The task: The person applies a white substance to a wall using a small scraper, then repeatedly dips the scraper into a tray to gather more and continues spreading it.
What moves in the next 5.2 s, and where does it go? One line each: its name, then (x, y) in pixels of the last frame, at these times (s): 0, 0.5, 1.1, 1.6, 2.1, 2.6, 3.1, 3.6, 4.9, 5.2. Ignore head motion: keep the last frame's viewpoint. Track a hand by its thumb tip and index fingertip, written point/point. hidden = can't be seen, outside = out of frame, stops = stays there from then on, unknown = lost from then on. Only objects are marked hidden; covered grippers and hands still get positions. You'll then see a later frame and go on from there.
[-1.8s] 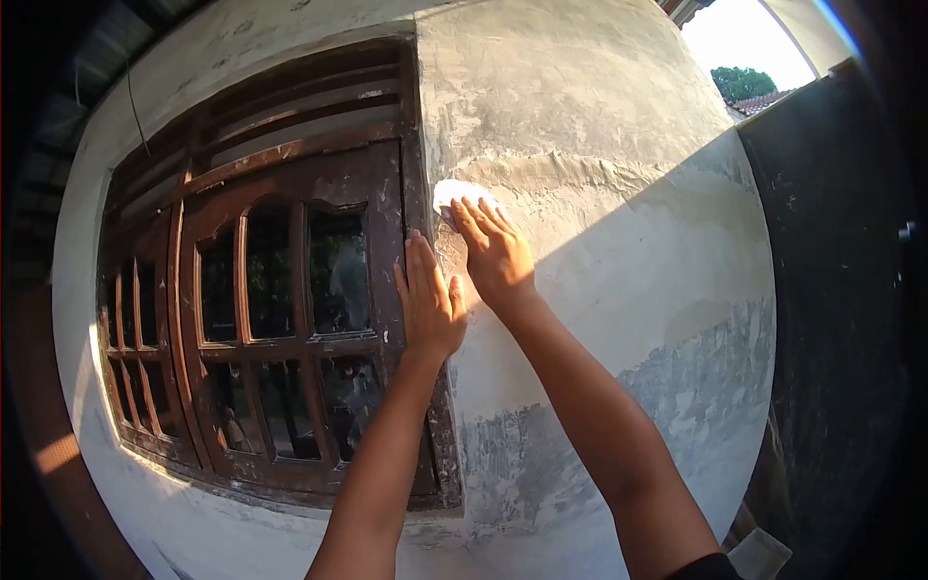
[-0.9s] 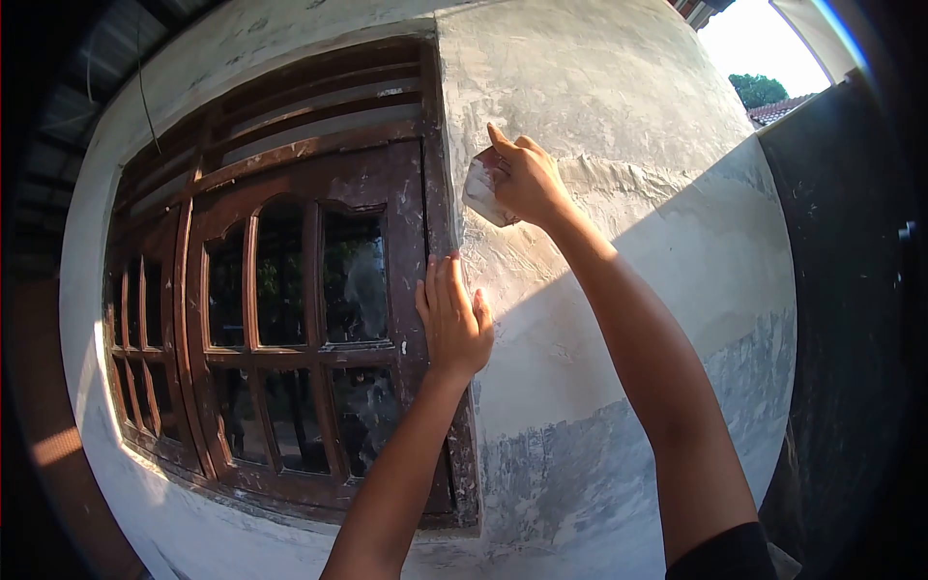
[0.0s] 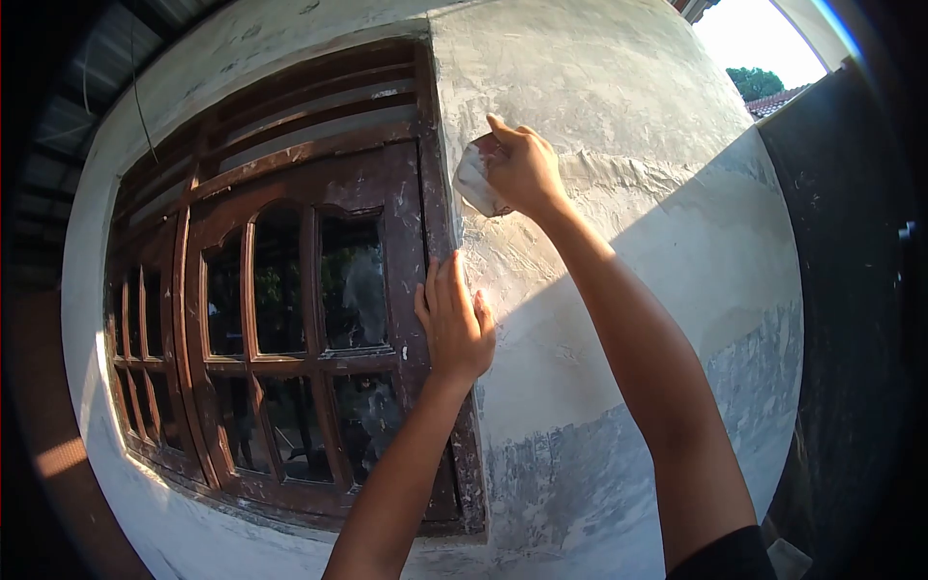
small red putty scraper: (483, 175) (540, 170) (535, 151) (490, 196) (523, 166) (521, 178) (507, 163) (533, 177) (524, 188) (520, 193)
right hand: (507, 157)/(506, 113) (539, 161)/(541, 123) (535, 142)/(538, 106) (515, 177)/(513, 138) (534, 158)/(542, 121) (537, 161)/(540, 132) (532, 149)/(539, 118) (541, 167)/(546, 133) (537, 175)/(547, 143) (538, 178)/(549, 144)

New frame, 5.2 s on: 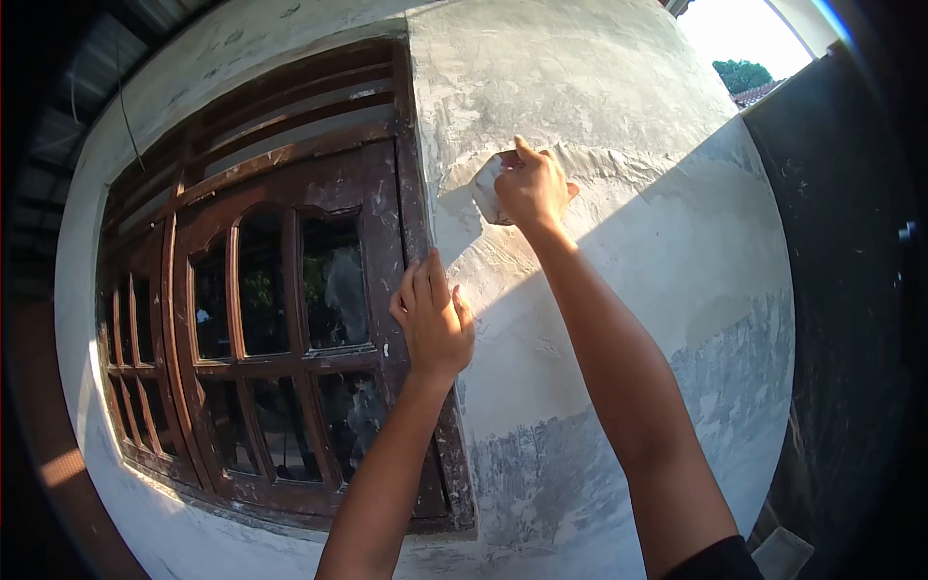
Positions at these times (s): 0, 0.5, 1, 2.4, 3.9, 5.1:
small red putty scraper: (496, 187) (523, 178) (475, 192) (487, 203) (728, 291) (837, 472)
right hand: (513, 171)/(524, 137) (528, 169)/(540, 136) (486, 222)/(472, 193) (487, 246)/(462, 212) (744, 295)/(742, 276) (843, 473)/(844, 463)

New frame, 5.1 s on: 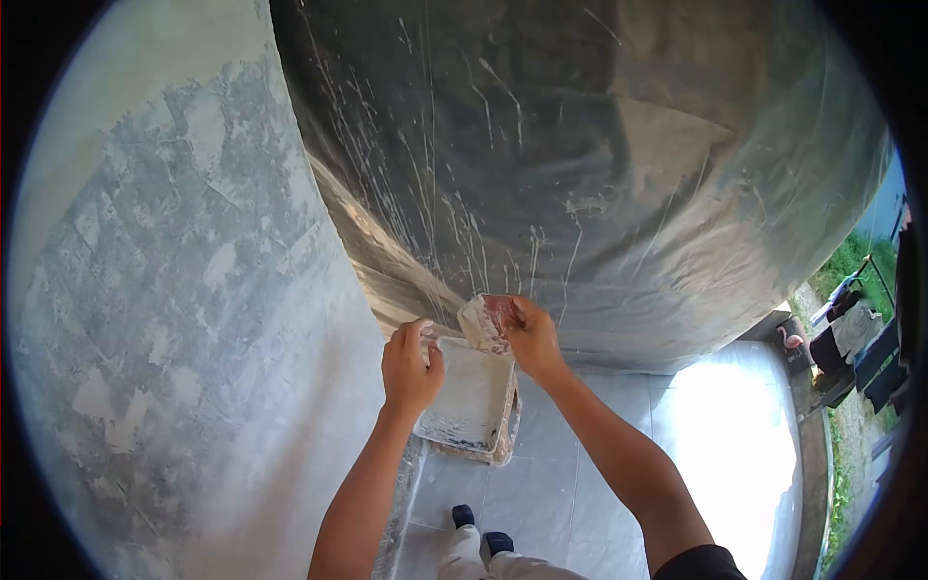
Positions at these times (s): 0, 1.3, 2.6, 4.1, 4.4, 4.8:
small red putty scraper: (487, 322) (470, 404) (456, 399) (431, 390) (432, 392) (440, 407)
left hand: (431, 347)/(428, 323) (450, 449)/(447, 458) unknown
right hand: (504, 321)/(498, 304) (479, 399)/(475, 397) (464, 396)/(455, 389) (440, 388)/(430, 380) (442, 390)/(432, 381) (449, 405)/(440, 397)

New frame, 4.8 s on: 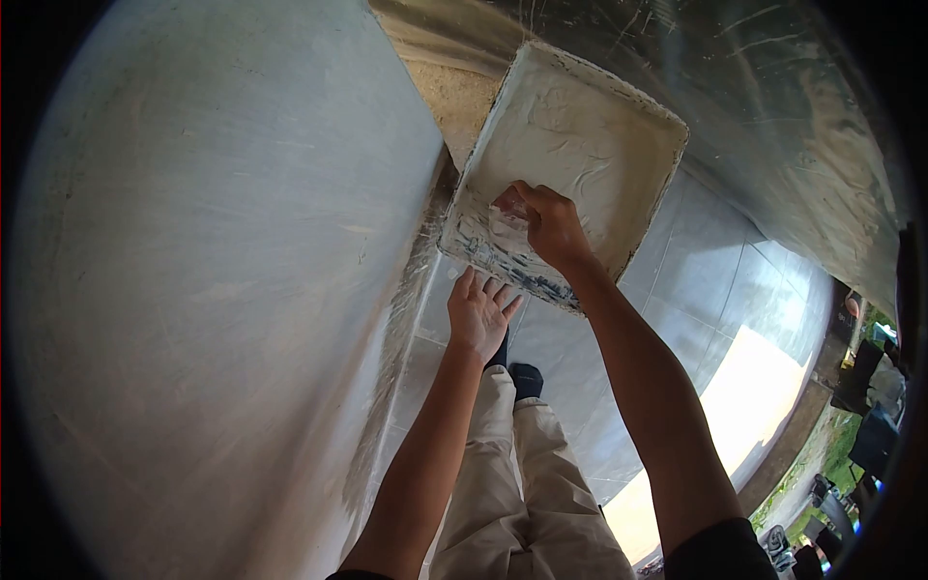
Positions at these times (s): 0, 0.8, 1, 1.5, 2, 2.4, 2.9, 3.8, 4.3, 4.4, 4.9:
small red putty scraper: (510, 209) (511, 236) (513, 240) (554, 254) hidden hidden hidden hidden hidden hidden hidden
left hand: (468, 266)/(483, 265) (461, 269)/(488, 263) (457, 275)/(484, 276) (456, 306)/(476, 291) unknown
right hand: (532, 207)/(514, 185) (533, 232)/(517, 203) (534, 230)/(518, 204) (579, 240)/(565, 216) unknown

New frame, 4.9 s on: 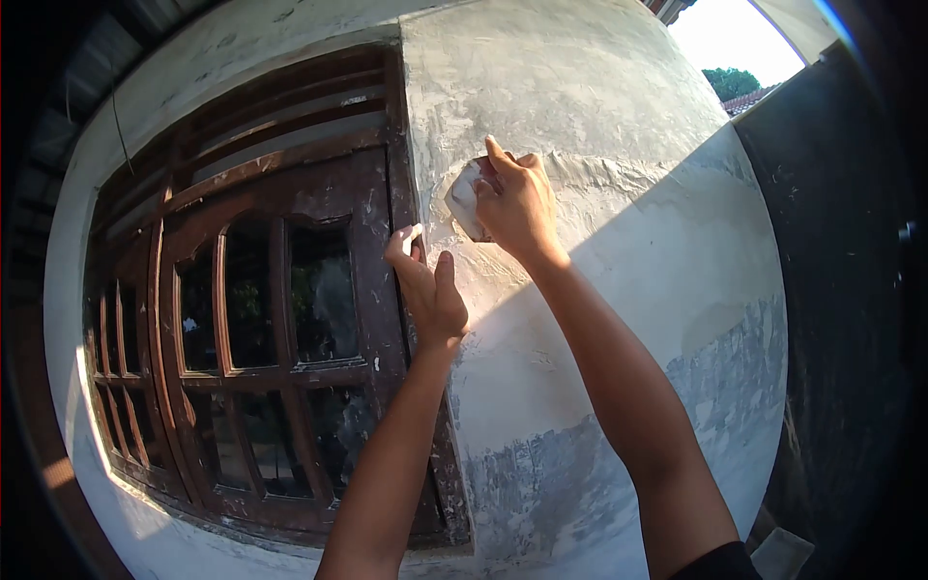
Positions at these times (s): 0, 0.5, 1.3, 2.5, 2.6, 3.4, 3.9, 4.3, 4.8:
small red putty scraper: (471, 197) (505, 175) (505, 170) (498, 185) (513, 171) (467, 189) (527, 182) (504, 180) (497, 199)
right hand: (492, 189)/(494, 143) (505, 173)/(504, 138) (511, 159)/(521, 128) (504, 174)/(511, 143) (513, 159)/(524, 128) (487, 175)/(498, 140) (525, 167)/(529, 141) (519, 164)/(525, 138) (506, 188)/(515, 157)

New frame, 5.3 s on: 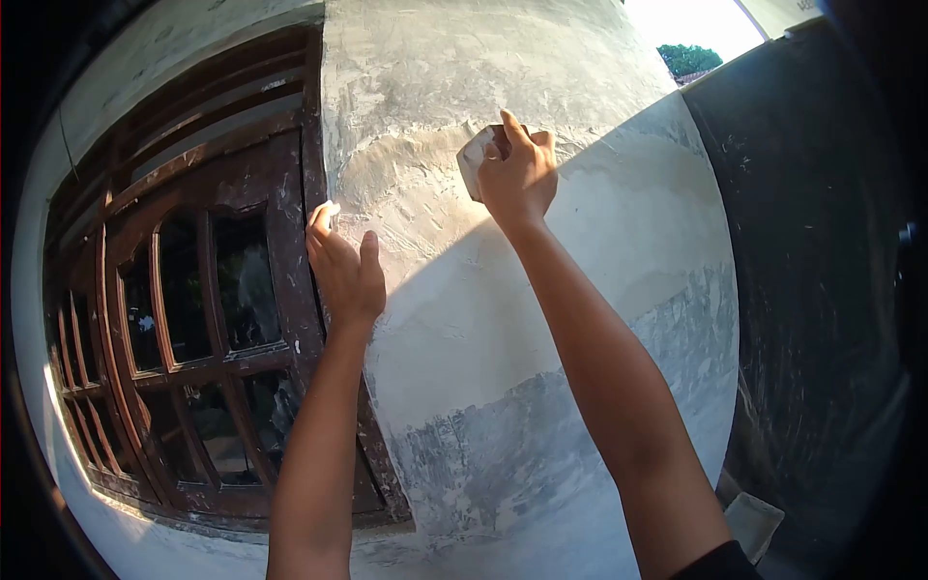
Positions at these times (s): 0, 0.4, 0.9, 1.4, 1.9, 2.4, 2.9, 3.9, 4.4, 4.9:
small red putty scraper: (483, 161) (603, 240) (760, 292) (807, 371) (774, 473) (740, 534) (733, 547) (721, 525) (720, 536) (731, 529)
left hand: (368, 235)/(330, 207) (533, 267)/(513, 226) (730, 300)/(717, 278) (779, 363)/(773, 352) (751, 466)/(751, 460) (713, 542)/(715, 533) (701, 556)/(689, 565) stops
right hand: (495, 149)/(507, 116) (623, 228)/(624, 195) (773, 284)/(771, 262) (816, 367)/(821, 343) (782, 470)/(785, 462) (749, 532)/(750, 526) (740, 547)/(739, 542) (726, 527)/(723, 518) (725, 535)/(724, 525) (736, 530)/(735, 520)

